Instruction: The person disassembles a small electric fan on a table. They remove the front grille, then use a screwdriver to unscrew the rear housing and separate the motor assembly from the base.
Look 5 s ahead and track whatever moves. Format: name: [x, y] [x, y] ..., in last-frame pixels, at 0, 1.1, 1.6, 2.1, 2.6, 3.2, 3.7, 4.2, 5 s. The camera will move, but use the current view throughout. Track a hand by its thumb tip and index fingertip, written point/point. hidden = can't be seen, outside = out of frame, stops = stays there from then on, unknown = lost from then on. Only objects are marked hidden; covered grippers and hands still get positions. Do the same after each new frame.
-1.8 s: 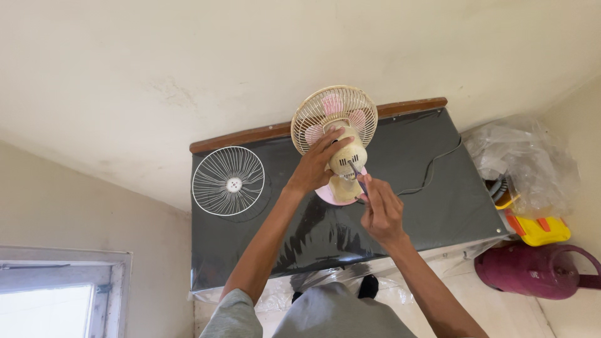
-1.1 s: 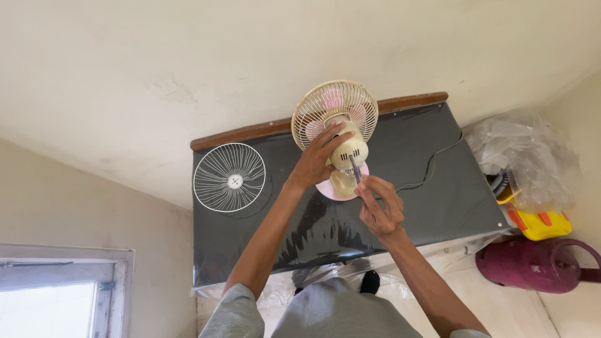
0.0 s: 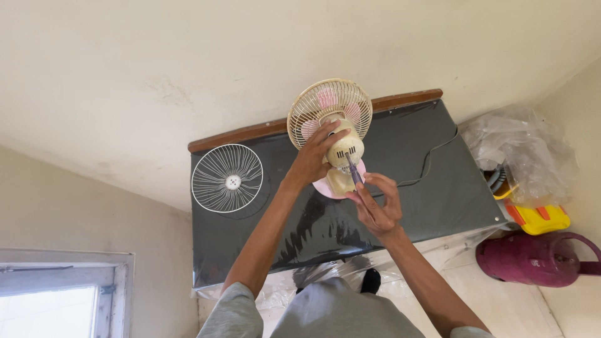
right hand: [349, 193]/[356, 183] [354, 185]/[357, 181] [364, 184]/[359, 181] [361, 187]/[362, 177] [365, 187]/[365, 178] [359, 186]/[362, 178] [364, 188]/[370, 186] [358, 193]/[364, 189] [375, 189]/[374, 187]

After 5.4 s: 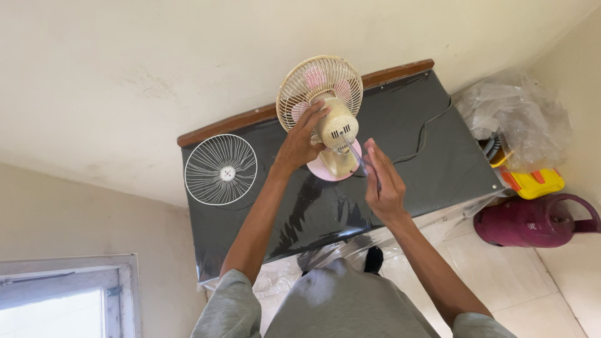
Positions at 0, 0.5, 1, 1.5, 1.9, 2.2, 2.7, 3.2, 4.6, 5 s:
blue-handled screwdriver: [364, 164] [360, 167] [359, 195] [371, 179] [363, 162] [358, 159] [358, 152] [357, 156] [356, 166] [359, 168]
right hand: [369, 164]/[370, 146] [354, 164]/[360, 153] [355, 179]/[358, 171] [366, 179]/[369, 168] [356, 161]/[356, 146] [353, 159]/[352, 145] [359, 153]/[349, 146] [352, 155]/[347, 144] [357, 159]/[346, 150] [356, 153]/[340, 159]

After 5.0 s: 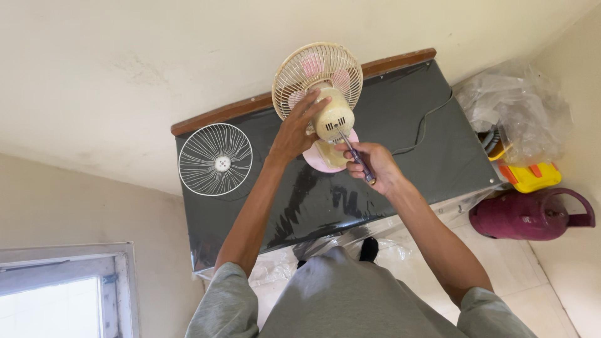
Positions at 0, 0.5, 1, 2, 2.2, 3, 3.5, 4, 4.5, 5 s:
blue-handled screwdriver: [356, 157] [362, 158] [353, 167] [358, 167] [371, 175] [382, 178] [386, 165] [386, 160] [387, 164] [388, 168]
left hand: [325, 138]/[330, 99] [325, 138]/[330, 100] [325, 138]/[329, 99] [325, 138]/[330, 100] [327, 141]/[330, 100] [321, 140]/[314, 100] [319, 143]/[313, 103] [317, 141]/[306, 104] [308, 131]/[302, 111] [317, 128]/[310, 114]
right hand: [353, 142]/[337, 148] [351, 135]/[344, 143] [343, 144]/[343, 143] [352, 145]/[340, 148] [366, 153]/[359, 151] [378, 167]/[383, 157] [385, 166]/[388, 156] [381, 158]/[389, 149] [350, 143]/[348, 106] [353, 150]/[353, 117]

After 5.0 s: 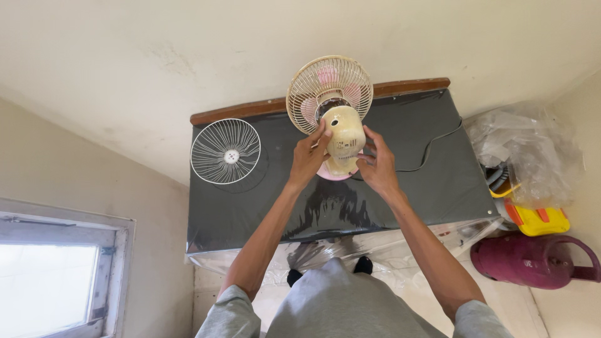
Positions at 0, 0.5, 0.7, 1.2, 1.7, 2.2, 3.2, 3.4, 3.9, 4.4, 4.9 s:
cream plastic motor cover: [344, 132] [329, 150] [318, 163] [296, 168] [285, 155] [275, 139] [273, 124] [273, 124] [267, 128] stops
left hand: [328, 132]/[324, 119] [315, 155]/[303, 135] [304, 168]/[294, 146] [285, 177]/[270, 152] [282, 179]/[261, 149] [268, 156]/[256, 128] [268, 140]/[255, 119] [270, 138]/[254, 119] [288, 125]/[274, 113] [305, 117]/[289, 101] [311, 116]/[294, 100]
right hand: [360, 158]/[364, 126] [354, 169]/[351, 151] [342, 169]/[341, 161] [315, 176]/[317, 159] [302, 173]/[305, 150] [292, 162]/[290, 138] [286, 149]/[285, 120] [286, 149]/[285, 120] [332, 175]/[323, 166] [339, 132]/[348, 105] [334, 140]/[338, 117]

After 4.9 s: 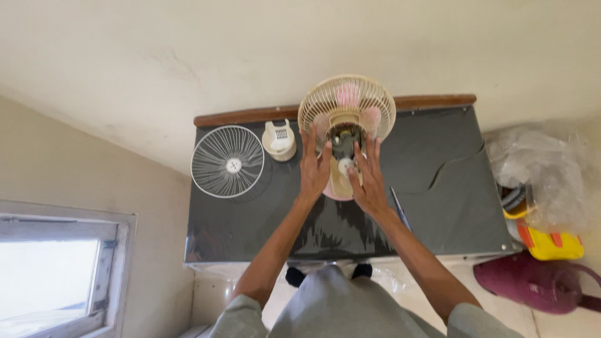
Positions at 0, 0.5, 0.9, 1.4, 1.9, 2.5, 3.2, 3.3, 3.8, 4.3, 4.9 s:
blue-handled screwdriver: [400, 210] [400, 210] [400, 210] [393, 204] [393, 202] [378, 192] [375, 189] [375, 187] [378, 187] [384, 185] [375, 185]
left hand: [328, 143]/[311, 123] [328, 147]/[326, 133] [327, 157]/[325, 145] [332, 168]/[330, 155] [336, 168]/[330, 161] [346, 173]/[346, 165] [339, 174]/[341, 165] [334, 173]/[336, 167] [333, 148]/[326, 132] [342, 144]/[330, 136] [340, 152]/[328, 142]
right hand: [351, 170]/[357, 145] [357, 171]/[359, 147] [358, 173]/[361, 150] [393, 210]/[392, 193] [391, 212]/[390, 191] [375, 192]/[373, 176] [373, 190]/[371, 172] [373, 190]/[371, 172] [375, 188]/[374, 169] [382, 187]/[376, 169] [371, 186]/[367, 169]

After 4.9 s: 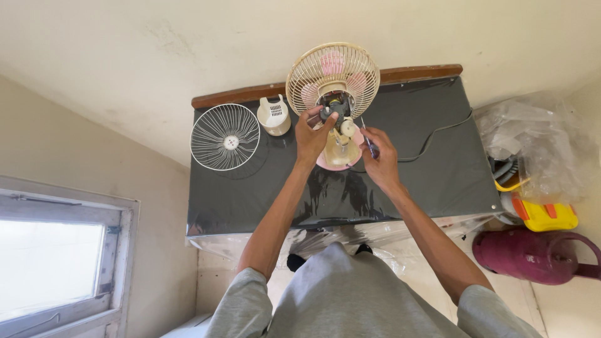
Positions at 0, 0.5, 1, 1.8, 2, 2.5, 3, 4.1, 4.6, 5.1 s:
blue-handled screwdriver: [369, 142] [371, 150] [372, 161] [392, 175] [391, 175] [386, 186] [380, 191] stops
left hand: [335, 115]/[322, 107] [335, 112]/[324, 106] [323, 123]/[321, 118] [337, 141]/[329, 133] [340, 145]/[332, 132] [333, 144]/[329, 136] [309, 113]/[283, 104] [319, 101]/[305, 83] [337, 142]/[332, 134] [334, 139]/[332, 133]
right hand: [366, 146]/[361, 129] [368, 158]/[362, 139] [376, 172]/[370, 154] [382, 178]/[393, 160] [380, 177]/[391, 163] [383, 182]/[388, 178] [369, 121]/[386, 101] [360, 121]/[381, 112] [350, 136]/[347, 142] [348, 138]/[346, 137]

